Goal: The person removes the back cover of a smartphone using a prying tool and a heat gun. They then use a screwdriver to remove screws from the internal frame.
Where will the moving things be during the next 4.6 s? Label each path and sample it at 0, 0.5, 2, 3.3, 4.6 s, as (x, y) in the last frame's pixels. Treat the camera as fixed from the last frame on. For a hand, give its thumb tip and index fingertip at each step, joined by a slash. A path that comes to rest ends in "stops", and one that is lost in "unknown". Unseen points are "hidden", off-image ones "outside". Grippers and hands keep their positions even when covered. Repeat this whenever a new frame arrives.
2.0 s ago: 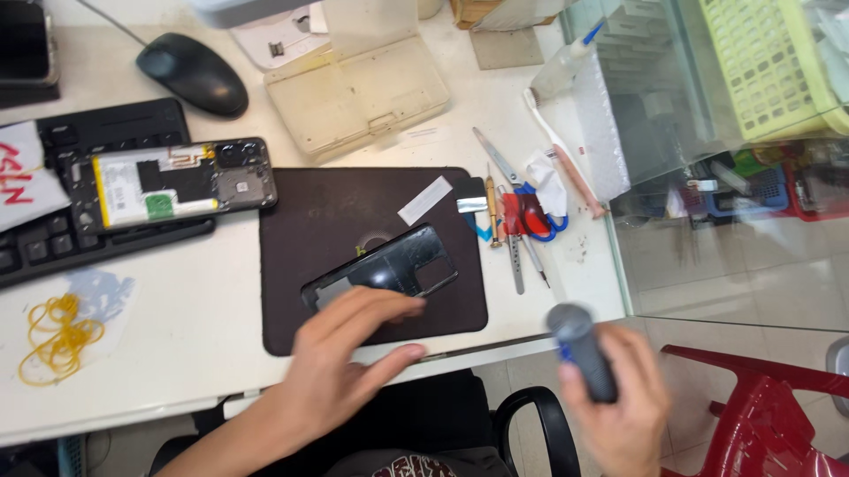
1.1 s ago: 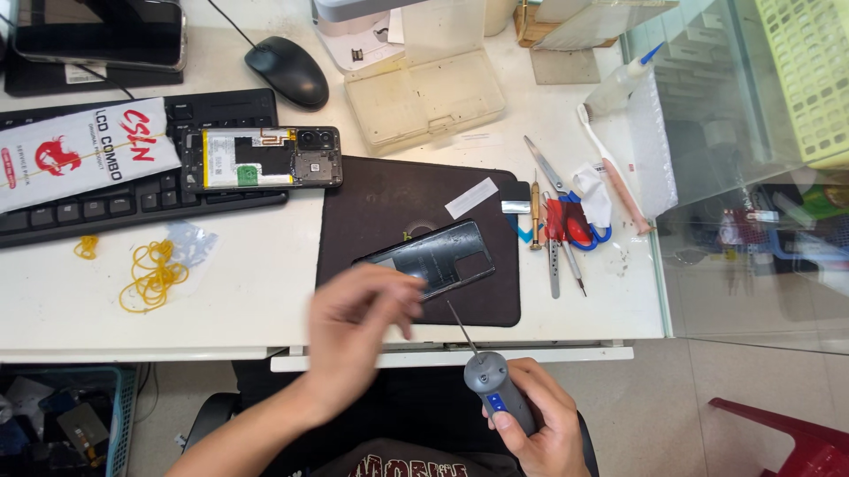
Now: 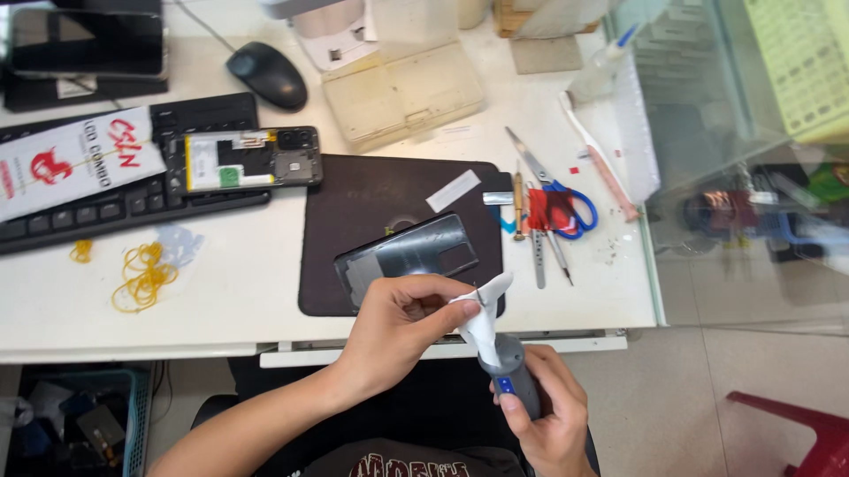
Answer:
gray rotary glue-removal tool: (512, 372) (467, 389) (512, 316) (500, 315) (502, 315)
white wiping cloth: (483, 318) (427, 339) (244, 236) stops
left hand: (472, 306)/(483, 299) (415, 323)/(421, 322) (403, 315)/(399, 260) stops
right hand: (501, 386)/(507, 351) (464, 410)/(461, 372) (500, 324)/(520, 296) (489, 322)/(507, 295) (490, 324)/(509, 297)

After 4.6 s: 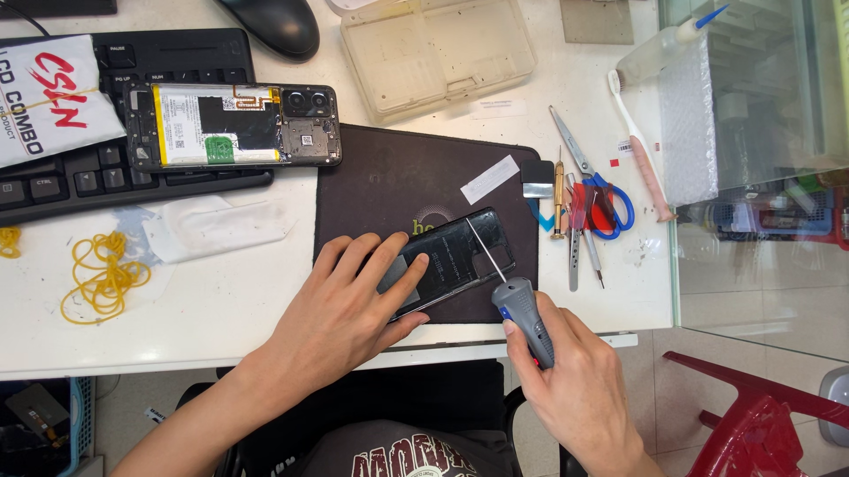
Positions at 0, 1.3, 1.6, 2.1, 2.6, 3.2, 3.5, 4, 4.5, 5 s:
right hand: (512, 328)/(528, 297) (511, 330)/(531, 294) (511, 326)/(534, 296) (525, 319)/(542, 290) stops

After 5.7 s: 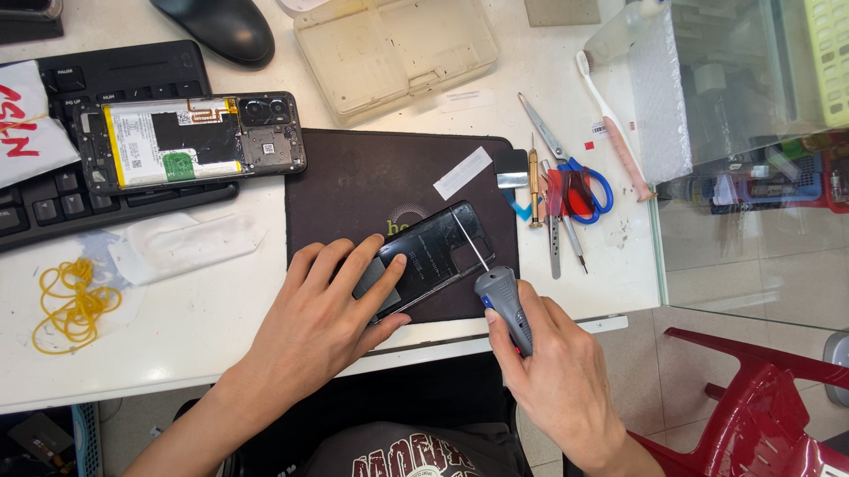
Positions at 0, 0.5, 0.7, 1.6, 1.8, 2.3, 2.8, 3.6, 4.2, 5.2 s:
gray rotary glue-removal tool: (504, 307) (491, 315) (482, 318) (483, 307) (479, 308) (467, 315) (467, 314) (458, 319) (454, 321) (450, 321)
left hand: (404, 326)/(395, 265) (402, 324)/(395, 262) (396, 325)/(386, 264) (396, 321)/(387, 258) (399, 321)/(390, 258) (399, 320)/(390, 258) (398, 320)/(390, 260) (398, 320)/(387, 260) (397, 318)/(378, 259) (399, 318)/(379, 257)
right hand: (495, 316)/(516, 283) (481, 327)/(501, 295) (472, 326)/(494, 292) (473, 320)/(495, 290) (470, 322)/(492, 287) (459, 329)/(487, 286) (458, 327)/(484, 287) (451, 334)/(475, 291) (448, 337)/(471, 292) (443, 338)/(465, 293)

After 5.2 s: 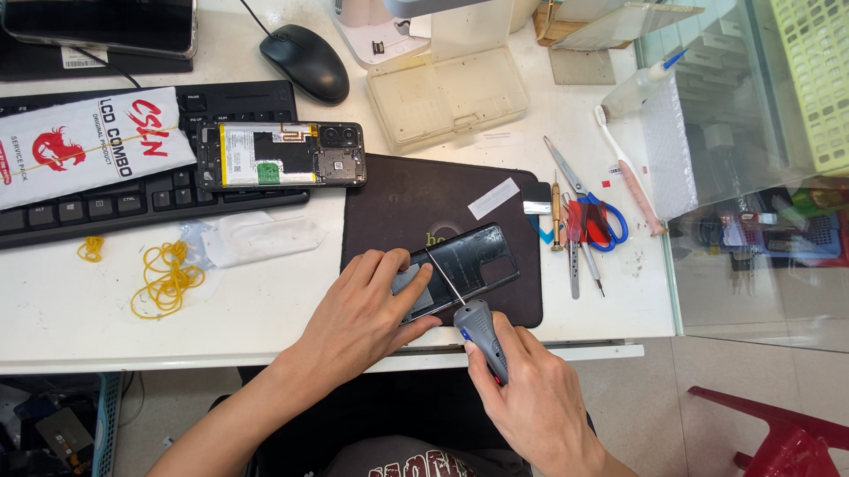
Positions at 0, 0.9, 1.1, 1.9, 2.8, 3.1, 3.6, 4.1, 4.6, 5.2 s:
gray rotary glue-removal tool: (480, 338) (465, 374) (457, 380) (404, 332) (420, 389) (420, 400) (454, 387) (551, 379) (526, 350) (509, 350)
black phone back cover: (452, 270) (447, 292) (447, 292) (447, 292) (447, 292) (447, 292) (447, 292) (447, 292) (471, 288) (475, 280)
left hand: (435, 327)/(423, 272) (421, 322)/(431, 323) (399, 326)/(409, 330) (309, 333)/(332, 328) (348, 325)/(355, 329) (264, 298)/(275, 303) (249, 297)/(285, 286) (317, 284)/(301, 290) (440, 351)/(425, 282) (447, 344)/(429, 283)
right hand: (473, 351)/(494, 315) (466, 398)/(454, 352) (462, 404)/(450, 352) (418, 345)/(398, 321) (421, 413)/(419, 356) (422, 418)/(418, 364) (468, 401)/(441, 363) (540, 389)/(556, 350) (520, 362)/(532, 322) (503, 362)/(515, 320)

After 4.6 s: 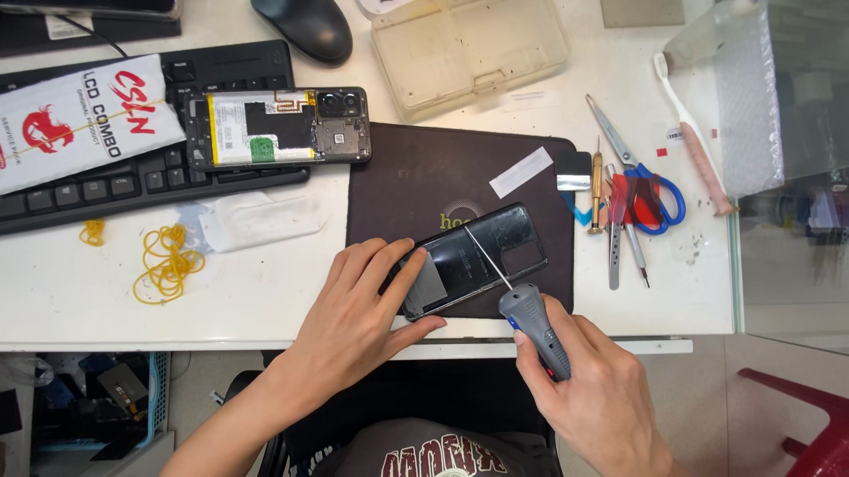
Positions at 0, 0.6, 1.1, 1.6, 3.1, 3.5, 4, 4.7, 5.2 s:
gray rotary glue-removal tool: (532, 326) (514, 325) (510, 327) (509, 330) (508, 329) (511, 327) (503, 333) (497, 334) (492, 337)
left hand: (437, 326)/(420, 252) (444, 319)/(425, 253) (446, 320)/(427, 253) (444, 323)/(425, 255) (444, 322)/(423, 256) (443, 322)/(422, 254) (443, 323)/(424, 255) (443, 318)/(403, 249) (444, 320)/(397, 243)
right hand: (525, 338)/(540, 295) (506, 338)/(522, 293) (503, 341)/(518, 299) (501, 343)/(516, 298) (502, 344)/(519, 298) (504, 342)/(521, 296) (499, 346)/(513, 300) (490, 349)/(504, 304) (487, 353)/(498, 305)

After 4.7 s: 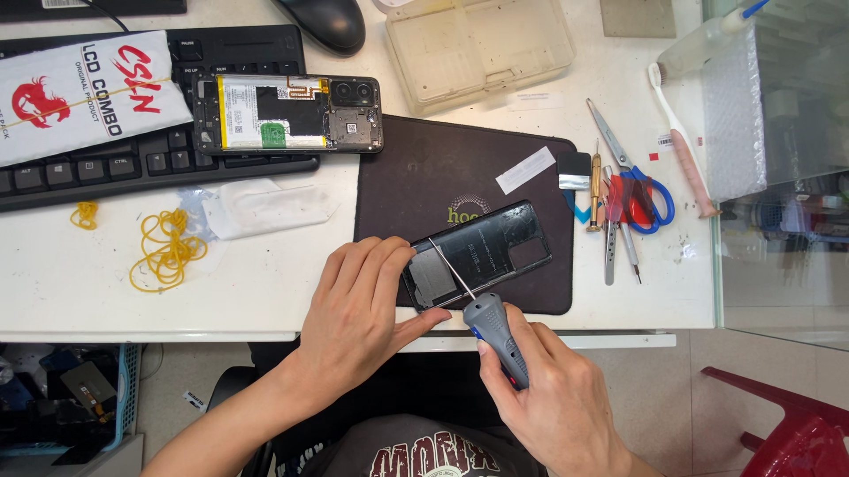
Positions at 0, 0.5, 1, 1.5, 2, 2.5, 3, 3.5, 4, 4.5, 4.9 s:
gray rotary glue-removal tool: (495, 335) (490, 338) (486, 337) (482, 337) (483, 336) (476, 336) (475, 336) (483, 330) (506, 350) (491, 374) (509, 364)
left hand: (443, 319)/(405, 250) (444, 320)/(400, 244) (443, 319)/(399, 243) (442, 322)/(393, 235) (427, 315)/(406, 278) (425, 317)/(406, 284) (423, 316)/(407, 283) (425, 317)/(407, 285) (422, 318)/(405, 267) (424, 308)/(438, 308) (267, 238)/(286, 232)
right hand: (488, 350)/(502, 305) (484, 353)/(496, 307) (480, 352)/(492, 305) (478, 353)/(491, 307) (478, 351)/(489, 304) (470, 350)/(482, 302) (470, 352)/(478, 301) (477, 346)/(489, 298) (497, 364)/(504, 314) (508, 380)/(476, 364) (524, 365)/(491, 349)

